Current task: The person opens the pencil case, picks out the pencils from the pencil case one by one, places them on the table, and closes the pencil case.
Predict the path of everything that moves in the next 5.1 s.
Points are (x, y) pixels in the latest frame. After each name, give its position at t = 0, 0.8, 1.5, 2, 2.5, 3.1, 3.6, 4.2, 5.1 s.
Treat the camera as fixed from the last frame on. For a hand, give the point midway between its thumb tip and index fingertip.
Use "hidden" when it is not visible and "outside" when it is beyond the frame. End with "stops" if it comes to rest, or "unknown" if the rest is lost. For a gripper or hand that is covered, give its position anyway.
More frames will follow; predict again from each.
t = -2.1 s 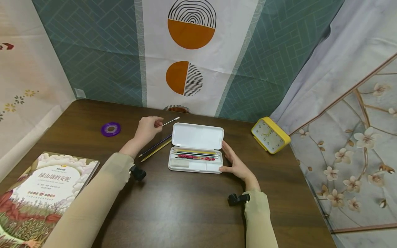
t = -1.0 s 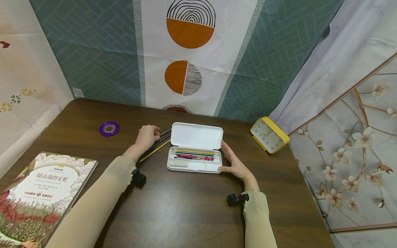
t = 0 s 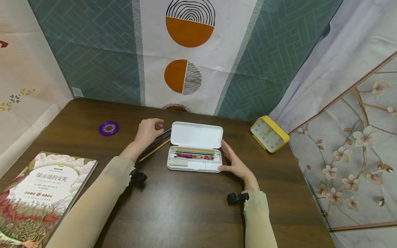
left hand: (161, 125) (190, 135) (196, 147) (197, 151) stops

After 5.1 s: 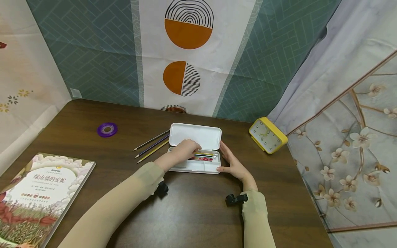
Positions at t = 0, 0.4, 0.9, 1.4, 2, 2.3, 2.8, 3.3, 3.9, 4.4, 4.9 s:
yellow pencil with white end: (200, 152) (199, 152) (199, 152) (198, 151) (195, 140) (187, 126) (165, 116) (153, 121) (150, 129) (151, 133) (151, 134)
left hand: (196, 152) (196, 152) (196, 152) (197, 149) (193, 136) (183, 123) (161, 114) (150, 118) (147, 127) (149, 129) (150, 131)

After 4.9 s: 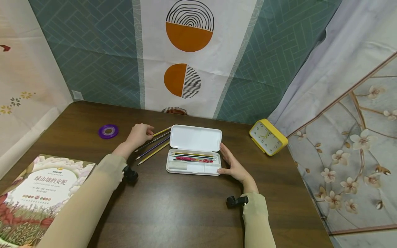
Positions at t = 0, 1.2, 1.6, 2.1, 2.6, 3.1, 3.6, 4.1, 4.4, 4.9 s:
left hand: (151, 133) (164, 124) (186, 135) (197, 147) (199, 152) (198, 153) stops

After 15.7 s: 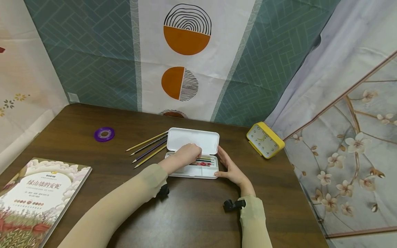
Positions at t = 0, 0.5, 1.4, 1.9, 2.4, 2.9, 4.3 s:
left hand: (194, 157) (193, 158) (194, 158) (193, 157) (193, 156) (193, 157) (179, 152)

